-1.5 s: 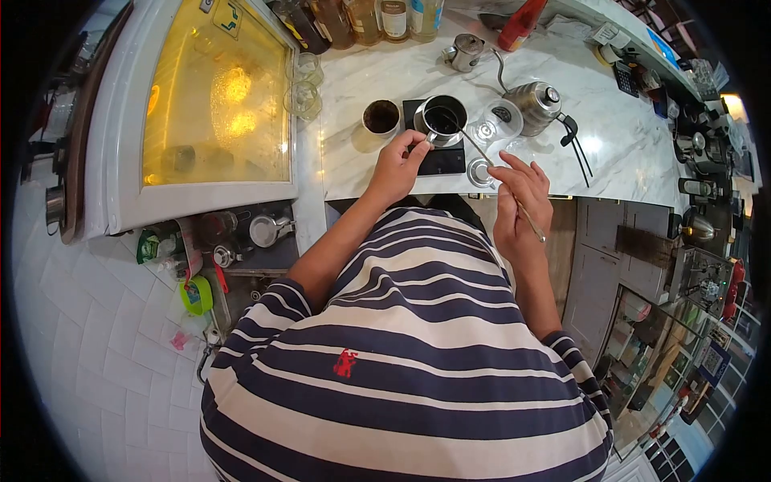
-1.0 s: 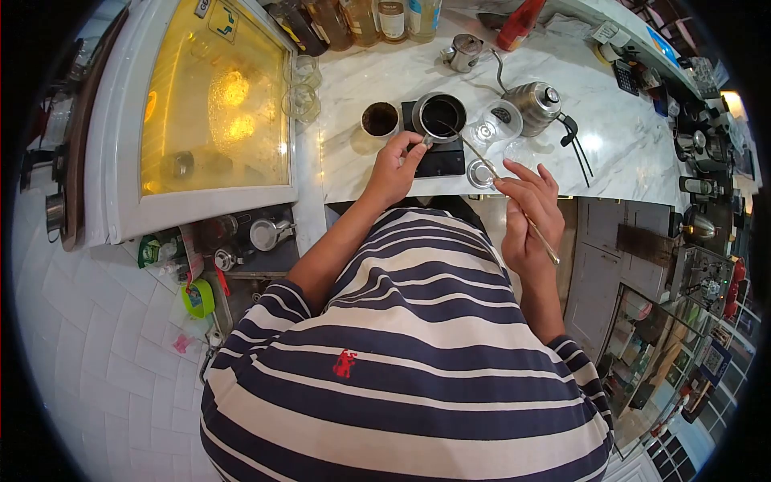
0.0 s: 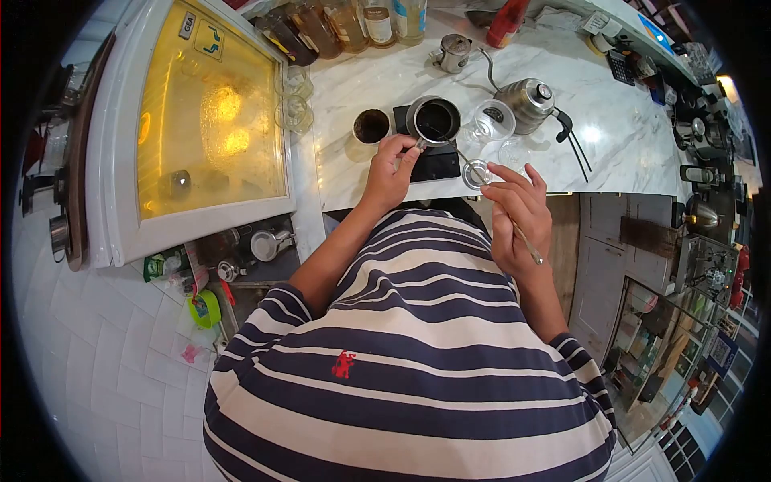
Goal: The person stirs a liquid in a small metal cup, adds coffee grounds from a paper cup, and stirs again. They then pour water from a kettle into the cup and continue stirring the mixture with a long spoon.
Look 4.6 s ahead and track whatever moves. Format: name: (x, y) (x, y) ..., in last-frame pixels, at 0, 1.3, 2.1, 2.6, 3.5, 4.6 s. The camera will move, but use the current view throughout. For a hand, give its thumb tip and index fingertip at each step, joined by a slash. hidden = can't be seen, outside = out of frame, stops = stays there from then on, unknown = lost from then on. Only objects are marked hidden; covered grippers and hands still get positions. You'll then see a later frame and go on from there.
long metal bar spoon: (489, 188) (491, 152) (482, 170) (480, 178) (488, 175) (494, 152)
right hand: (499, 206)/(488, 196) (500, 166)/(488, 161) (494, 189)/(482, 180) (493, 195)/(481, 188) (499, 187)/(487, 178) (503, 168)/(490, 160)

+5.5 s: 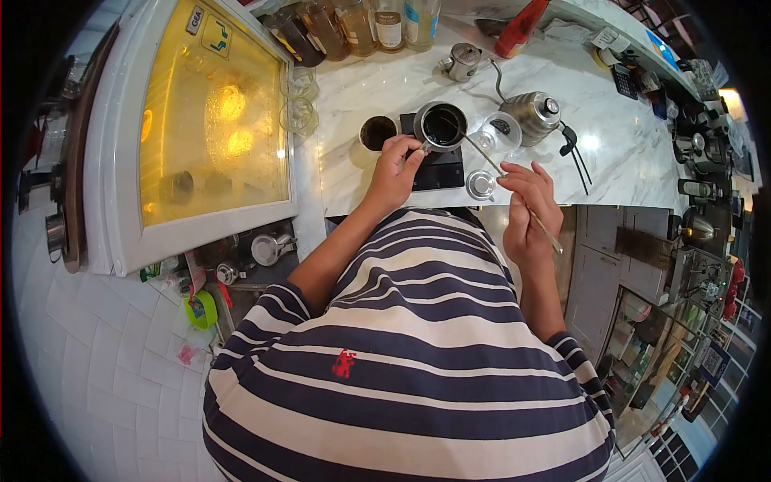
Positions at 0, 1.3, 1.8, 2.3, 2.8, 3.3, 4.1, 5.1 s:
long metal bar spoon: (506, 176) (511, 167) (515, 166) (526, 166) (524, 162) (537, 156) (542, 155) (470, 133)
small metal cup with handle: (441, 127) (442, 122) (441, 122) (444, 124) (442, 124) (443, 112) (438, 116) (379, 130)
left hand: (423, 154)/(424, 152) (423, 153)/(422, 148) (423, 152)/(424, 149) (425, 152)/(426, 151) (424, 151)/(426, 151) (421, 137)/(426, 139) (405, 131)/(410, 133) (357, 147)/(363, 149)
right hand: (515, 191)/(503, 184) (524, 184)/(508, 174) (528, 184)/(512, 174) (542, 180)/(525, 172) (543, 175)/(524, 165) (564, 183)/(545, 165) (568, 175)/(549, 159) (495, 136)/(475, 132)

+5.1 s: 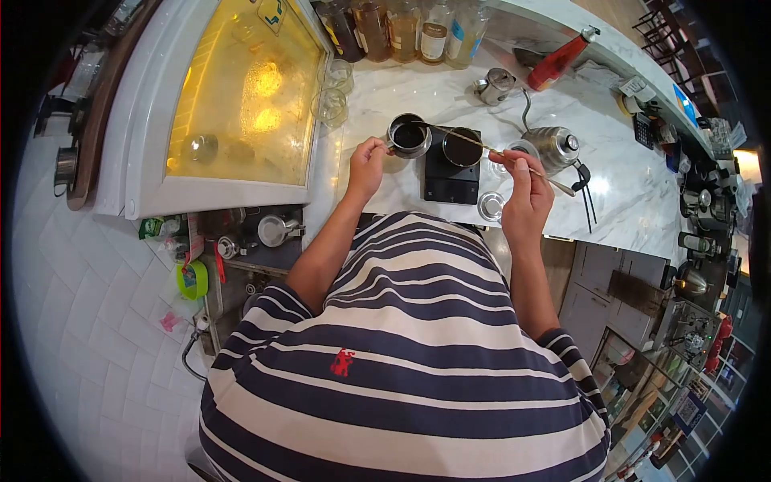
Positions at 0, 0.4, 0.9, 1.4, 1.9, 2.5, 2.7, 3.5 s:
long metal bar spoon: (498, 153) (504, 159) (584, 132) (585, 101) (586, 97) (584, 95) (567, 89) (549, 75)
left hand: (383, 147)/(388, 150) (383, 147)/(381, 145) (372, 150)/(356, 140) (432, 114)/(424, 102) (503, 82)/(496, 73) (502, 73)/(497, 69) (500, 74)/(494, 69) (508, 81)/(501, 75)
right hand: (520, 161)/(502, 153) (527, 165)/(511, 158) (607, 146)/(592, 135) (600, 105)/(588, 101) (602, 100)/(590, 97) (600, 98)/(587, 95) (585, 87)/(572, 88) (560, 74)/(552, 77)

